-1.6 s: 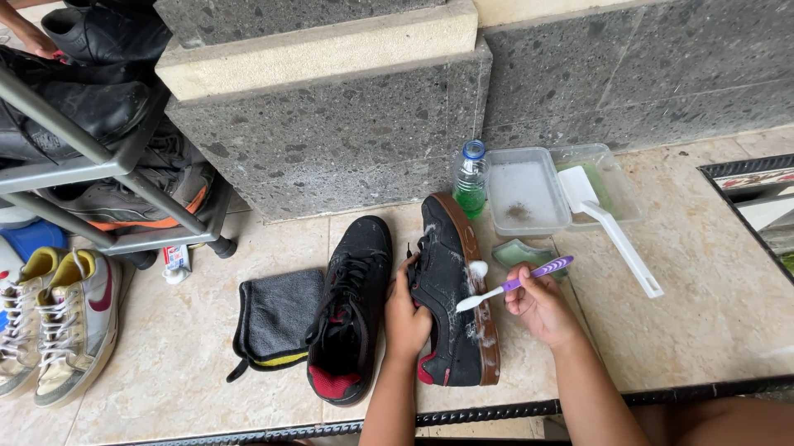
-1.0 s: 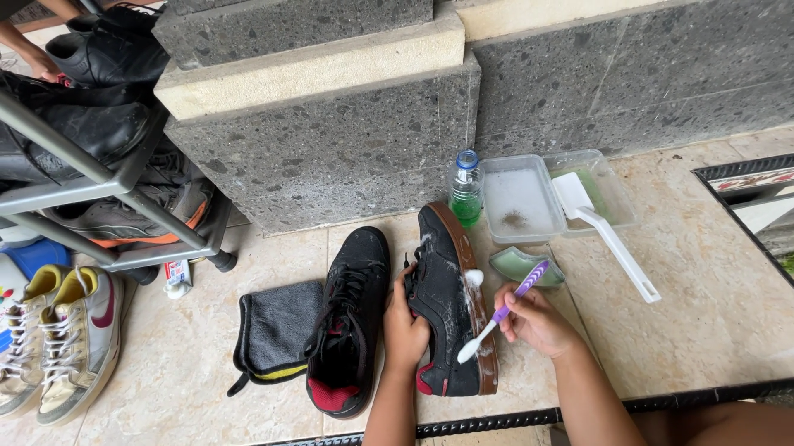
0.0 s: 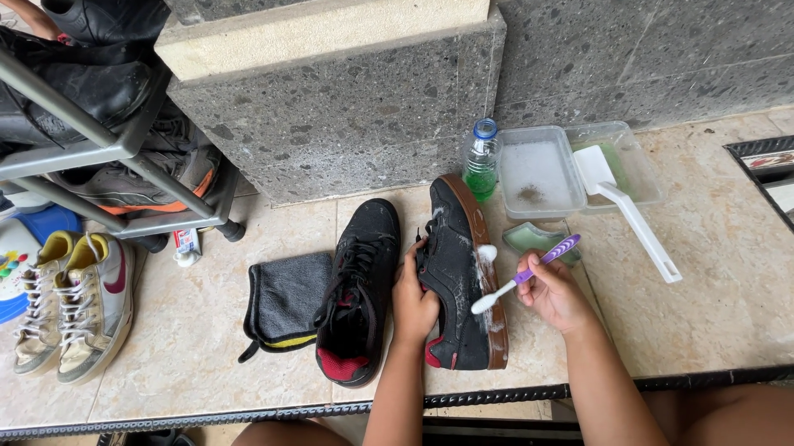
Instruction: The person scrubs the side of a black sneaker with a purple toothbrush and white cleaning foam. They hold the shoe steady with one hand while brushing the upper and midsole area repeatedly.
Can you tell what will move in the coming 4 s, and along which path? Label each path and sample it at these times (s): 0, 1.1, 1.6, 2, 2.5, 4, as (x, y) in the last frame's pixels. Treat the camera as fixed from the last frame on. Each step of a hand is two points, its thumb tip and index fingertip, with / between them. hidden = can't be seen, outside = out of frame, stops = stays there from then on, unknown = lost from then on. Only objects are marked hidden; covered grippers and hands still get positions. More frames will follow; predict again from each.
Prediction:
purple and white toothbrush: (526, 274) (539, 258) (546, 256) (546, 249) (544, 266) (539, 275)
right hand: (533, 256)/(522, 268) (551, 241)/(537, 251) (559, 239)/(545, 247) (561, 238)/(545, 243) (554, 244)/(540, 261) (545, 256)/(535, 274)

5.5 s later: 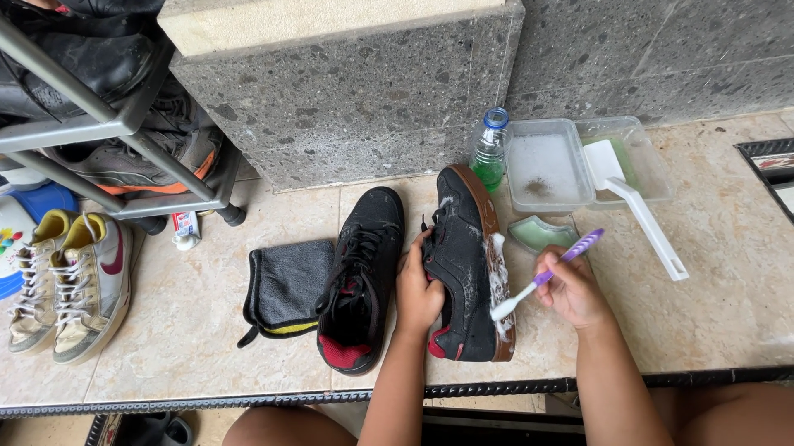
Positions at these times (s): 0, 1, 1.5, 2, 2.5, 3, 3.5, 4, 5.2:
purple and white toothbrush: (547, 274) (543, 278) (547, 257) (598, 243) (603, 250) (591, 246) (561, 214) (559, 227) (545, 233)
left hand: (434, 278)/(431, 227) (431, 279)/(430, 228) (430, 280)/(431, 227) (429, 279)/(430, 227) (430, 279)/(429, 227) (432, 284)/(433, 234) (437, 283)/(434, 240) (442, 270)/(428, 229) (449, 270)/(429, 231)
right hand: (551, 255)/(543, 269) (540, 258)/(535, 276) (554, 239)/(542, 251) (610, 229)/(593, 234) (604, 233)/(588, 238) (594, 230)/(584, 238) (563, 207)/(563, 203) (580, 217)/(562, 222) (556, 220)/(545, 226)

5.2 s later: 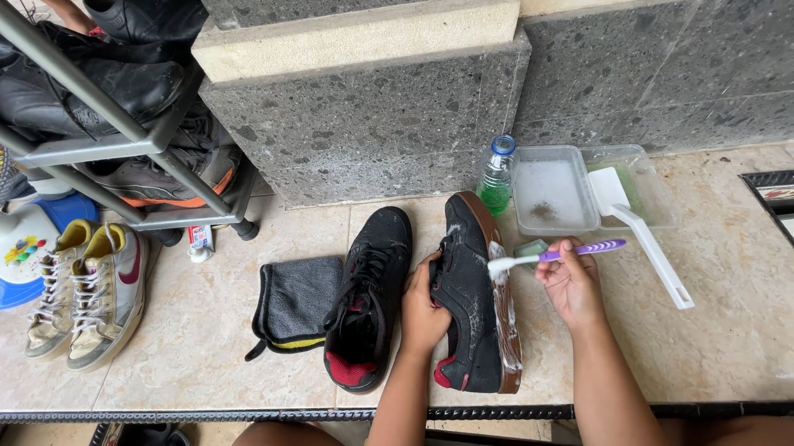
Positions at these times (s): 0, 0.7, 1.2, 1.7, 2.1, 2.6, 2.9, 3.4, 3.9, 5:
left hand: (459, 290)/(441, 250) (455, 293)/(444, 256) (450, 296)/(443, 255) (448, 294)/(443, 253) (448, 295)/(442, 254) (446, 296)/(441, 254) (448, 293)/(443, 254) (450, 292)/(441, 255) (447, 293)/(441, 253) (448, 289)/(447, 270)

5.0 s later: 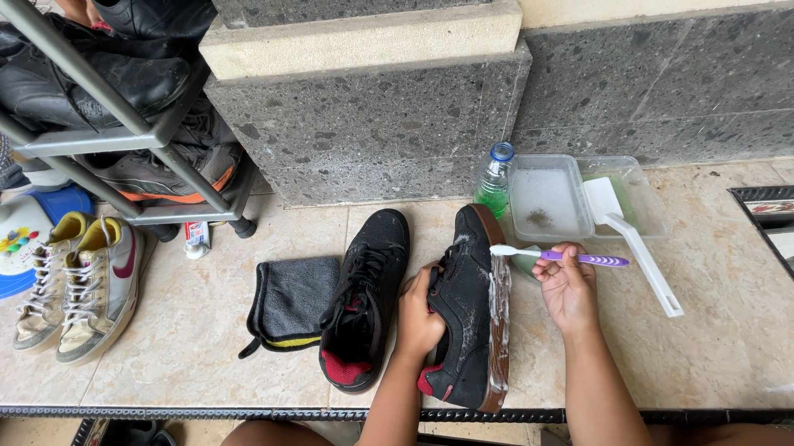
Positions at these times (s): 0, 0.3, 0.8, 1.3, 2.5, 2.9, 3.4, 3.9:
right hand: (573, 247)/(558, 250) (559, 257)/(548, 266) (574, 246)/(559, 251) (572, 251)/(559, 256) (574, 247)/(559, 252) stops

